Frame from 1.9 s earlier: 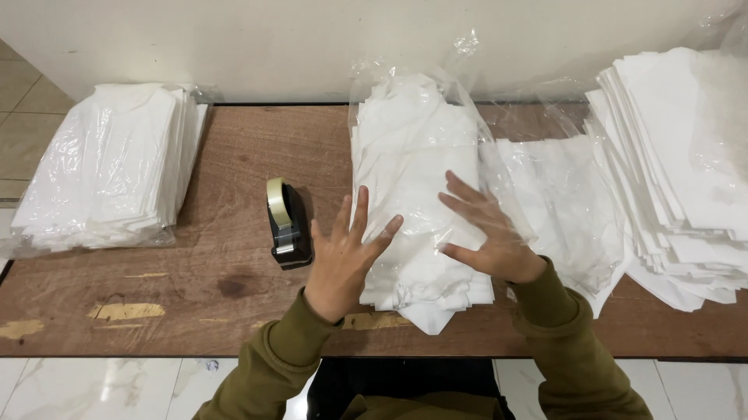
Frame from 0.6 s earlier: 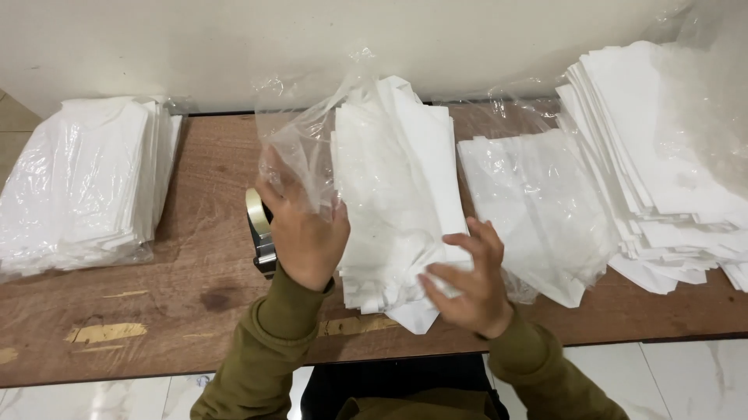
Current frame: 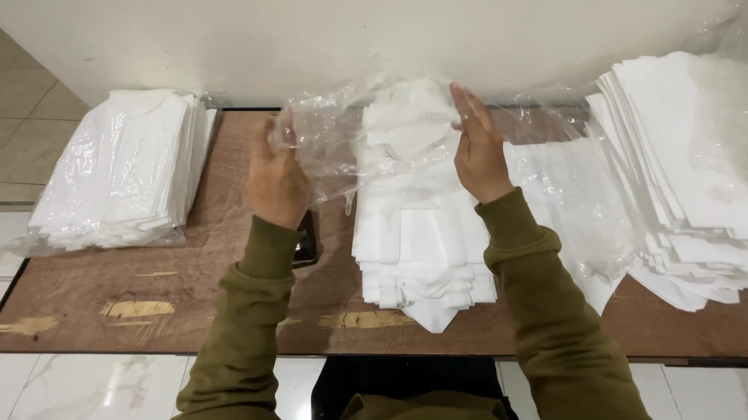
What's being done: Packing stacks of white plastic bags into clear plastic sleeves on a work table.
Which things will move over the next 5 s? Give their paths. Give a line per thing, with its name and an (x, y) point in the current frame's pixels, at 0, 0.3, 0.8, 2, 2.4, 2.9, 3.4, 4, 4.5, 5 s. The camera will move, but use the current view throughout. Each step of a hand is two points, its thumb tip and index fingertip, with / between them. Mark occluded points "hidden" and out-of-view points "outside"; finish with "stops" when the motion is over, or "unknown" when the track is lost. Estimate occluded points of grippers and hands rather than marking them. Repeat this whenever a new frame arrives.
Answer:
clear plastic sleeve: (372, 138) (357, 127) (339, 145) (312, 162) stops
bundle of white bags: (418, 210) (418, 210) (418, 210) (418, 210) (427, 204) (436, 215) (436, 218) (455, 221) (473, 243) (500, 237)
left hand: (278, 156)/(292, 118) (286, 172)/(284, 147) (287, 186)/(262, 136) (340, 259)/(329, 242) (371, 262)/(353, 254) (387, 253)/(372, 250) (399, 260)/(374, 249) (381, 246)/(388, 243) (439, 277)/(431, 264) (486, 288)/(454, 240)
right hand: (469, 129)/(454, 93) (421, 147)/(448, 97) (428, 140)/(422, 116) (469, 215)/(484, 219) (469, 219)/(481, 218) (480, 231)/(489, 233) (485, 224)/(487, 231) (512, 228)/(503, 236) (511, 283)/(520, 257) (517, 261)/(520, 232)

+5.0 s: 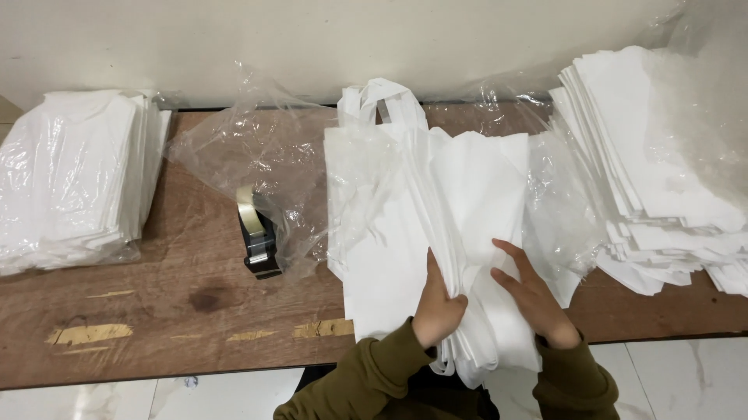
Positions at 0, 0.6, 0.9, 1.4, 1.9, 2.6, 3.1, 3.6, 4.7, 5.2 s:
clear plastic sleeve: (280, 169) (280, 169) (280, 169) (280, 169) (280, 169) (254, 143) (253, 151) (267, 150) (276, 153) (321, 152)
bundle of white bags: (473, 245) (450, 233) (454, 237) (464, 225) (465, 234) (398, 266) (405, 267) (372, 298) (397, 250) (381, 239)
left hand: (463, 293)/(429, 244) (432, 268)/(408, 226) (436, 268)/(412, 223) (491, 306)/(457, 245) (347, 244)/(359, 244) (295, 105)/(295, 96) (297, 204)/(287, 119) (278, 194)/(289, 117) (277, 214)/(312, 134) (344, 229)/(410, 167)
right hand: (492, 264)/(494, 234) (489, 246)/(477, 229) (492, 242)/(474, 248) (473, 236)/(474, 250) (465, 248)/(476, 255) (459, 337)/(454, 315) (451, 313)/(454, 299) (444, 343)/(430, 319) (416, 298)/(418, 283) (408, 290)/(418, 267)

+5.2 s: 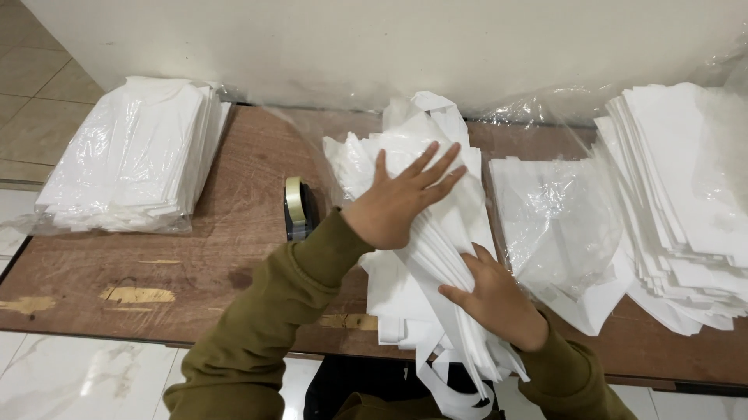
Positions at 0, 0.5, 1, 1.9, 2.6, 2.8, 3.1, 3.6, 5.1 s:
clear plastic sleeve: (374, 152) (460, 142) (430, 160) (426, 166) stops
bundle of white bags: (421, 239) (465, 213) (438, 226) (440, 238) (444, 239) (442, 240) (443, 241) (442, 245) (432, 212)
left hand: (391, 223)/(463, 171) (454, 251)/(513, 240) (440, 255)/(484, 242) (399, 273)/(438, 256) (396, 270)/(435, 243) (390, 274)/(434, 241) (384, 273)/(429, 234) (383, 274)/(427, 238) (400, 221)/(371, 216)
right hand: (445, 289)/(455, 269) (471, 246)/(493, 235) (444, 241)/(468, 220) (480, 242)/(490, 223) (497, 240)/(481, 219) (468, 278)/(469, 231) (451, 277)/(446, 243) (424, 287)/(418, 268) (525, 233)/(500, 224)

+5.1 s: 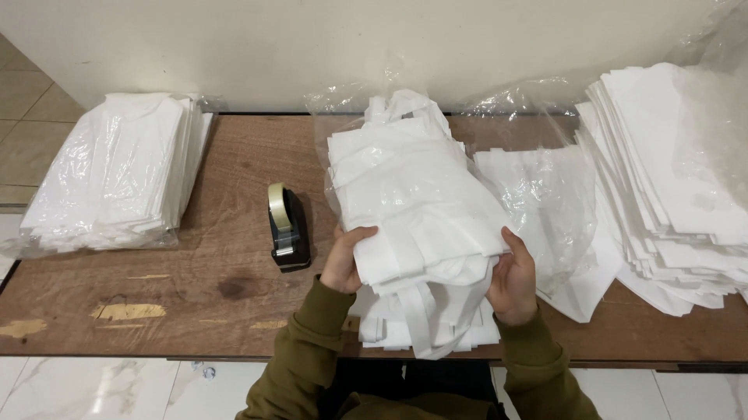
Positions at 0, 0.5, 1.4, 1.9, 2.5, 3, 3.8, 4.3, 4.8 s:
clear plastic sleeve: (397, 163) (397, 166) (389, 179) (385, 171) (369, 186) (364, 185) (359, 182) stops
bundle of white bags: (411, 210) (409, 214) (393, 179) (387, 167) (368, 182) (363, 183) (356, 182) stops
left hand: (379, 221)/(353, 218) (376, 243)/(346, 232) (343, 272)/(317, 234) (347, 282)/(369, 247) (332, 291)/(327, 253) (330, 279)/(326, 249) (329, 263)/(339, 267) (324, 254)/(342, 242) (330, 261)/(348, 242)
right hand: (503, 225)/(481, 218) (449, 271)/(446, 261) (416, 242)/(427, 219) (411, 212)/(427, 199) (415, 254)/(444, 223) (400, 253)/(444, 222) (409, 257)/(394, 251) (422, 253)/(396, 261) (403, 241)/(405, 242)

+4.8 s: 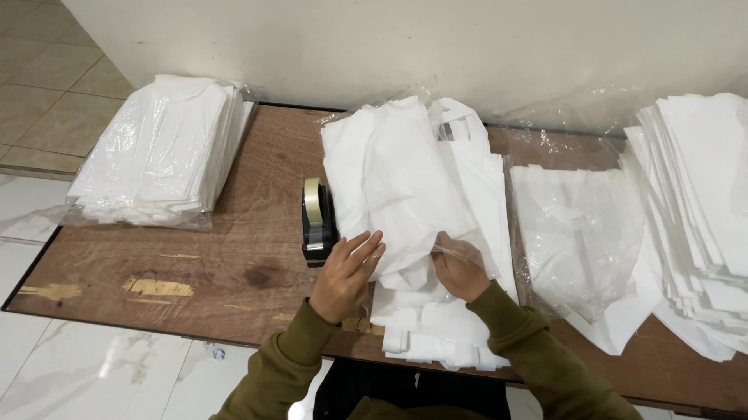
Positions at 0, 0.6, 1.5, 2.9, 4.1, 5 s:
clear plastic sleeve: (397, 189) (396, 191) (388, 174) (383, 188) stops
bundle of white bags: (395, 189) (396, 191) (387, 172) (381, 187) stops
bundle of white bags: (462, 257) (462, 257) (462, 257) (475, 261) (502, 249) (683, 237)
left hand: (366, 263)/(386, 246) (380, 304)/(396, 299) (320, 248)/(327, 219) (398, 273)/(379, 253) (426, 289)/(404, 259) (470, 216)/(520, 213)
right hand: (435, 250)/(435, 251) (432, 233)/(431, 233) (400, 240)/(391, 226) (488, 255)/(498, 260) (507, 245)/(521, 224) outside

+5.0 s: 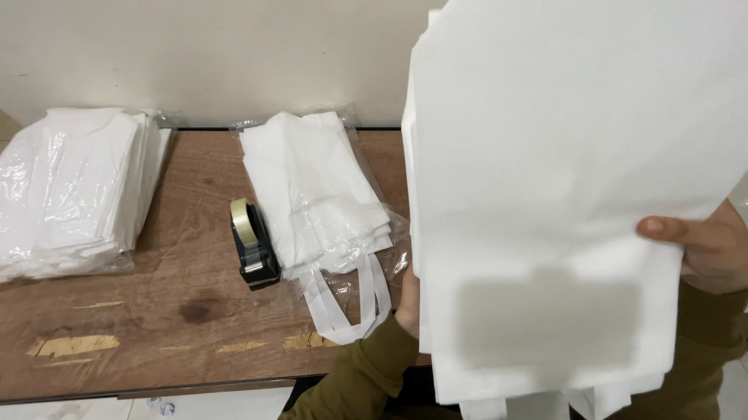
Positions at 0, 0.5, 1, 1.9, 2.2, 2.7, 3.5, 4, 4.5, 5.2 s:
clear plastic sleeve: (318, 196) (318, 196) (318, 196) (318, 196) (318, 196) (318, 196) (318, 196) (318, 196) (316, 194) (313, 181)
bundle of white bags: (549, 198) (383, 247) (391, 257) (447, 194) (423, 183) (415, 237) (443, 246) (452, 239) (442, 242) (364, 318)
left hand: (392, 210)/(437, 201) (296, 183)/(312, 194) (352, 223)/(317, 203) (380, 202)/(361, 168) (370, 151)/(356, 160) (384, 231)/(348, 209) (441, 243)/(440, 231) (404, 271)/(416, 254) (297, 282)/(305, 269) (291, 226)/(323, 173)
right hand: (636, 224)/(620, 184) (410, 232)/(412, 228) (405, 233)/(415, 218) (483, 211)/(491, 187) (470, 179)/(480, 177) (447, 236)/(456, 198) (436, 218)/(451, 230) (444, 230)/(462, 230) (445, 250)/(452, 235) (454, 360)/(419, 325)

